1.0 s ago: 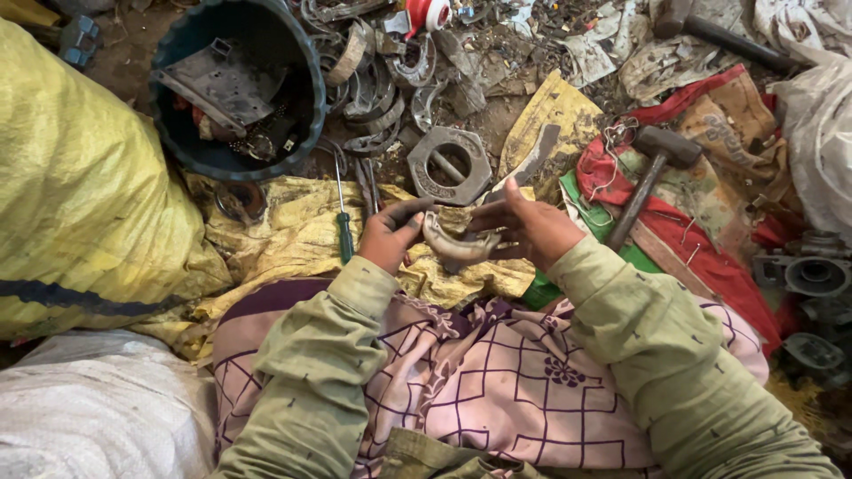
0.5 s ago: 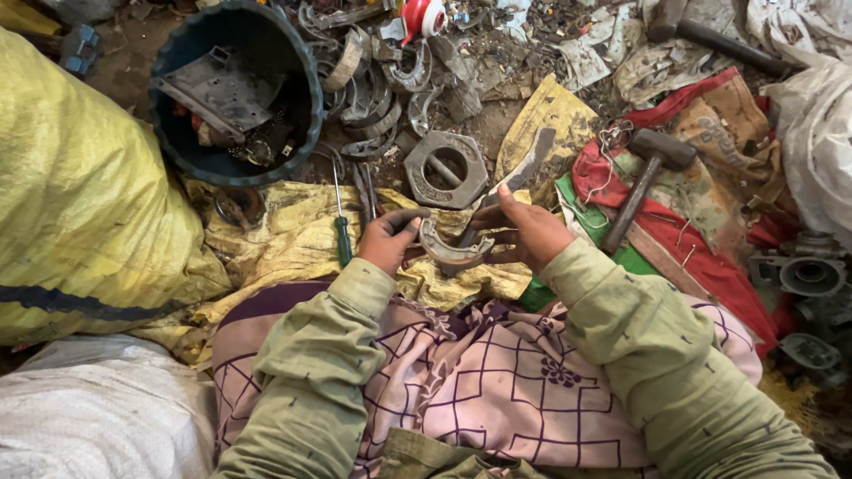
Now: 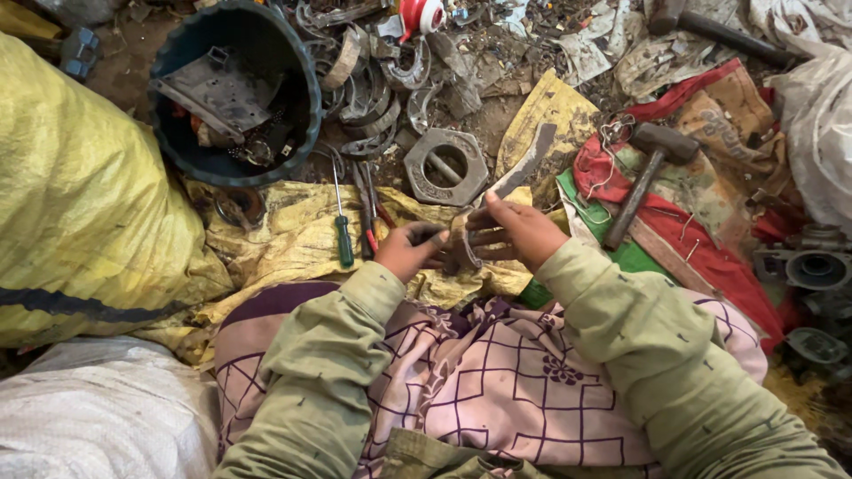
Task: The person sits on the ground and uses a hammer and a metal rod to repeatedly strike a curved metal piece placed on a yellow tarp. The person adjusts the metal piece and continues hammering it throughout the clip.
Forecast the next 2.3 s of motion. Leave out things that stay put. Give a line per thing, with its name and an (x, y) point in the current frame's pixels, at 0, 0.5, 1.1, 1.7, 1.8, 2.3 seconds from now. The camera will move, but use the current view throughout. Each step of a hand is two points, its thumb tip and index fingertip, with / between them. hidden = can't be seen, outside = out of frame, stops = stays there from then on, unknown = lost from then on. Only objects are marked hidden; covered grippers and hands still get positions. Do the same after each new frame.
curved metal brake shoe: (461, 242) (450, 253) (442, 222) (425, 211) (423, 214) (454, 226)
left hand: (442, 235)/(445, 231) (423, 231)/(419, 229) (421, 232)/(418, 208) (398, 214)/(395, 203) (398, 212)/(398, 206) (432, 234)/(423, 212)
right hand: (492, 195)/(473, 218) (460, 283)/(452, 255) (460, 239)/(461, 212) (451, 251)/(433, 209) (442, 259)/(436, 205) (452, 231)/(462, 204)

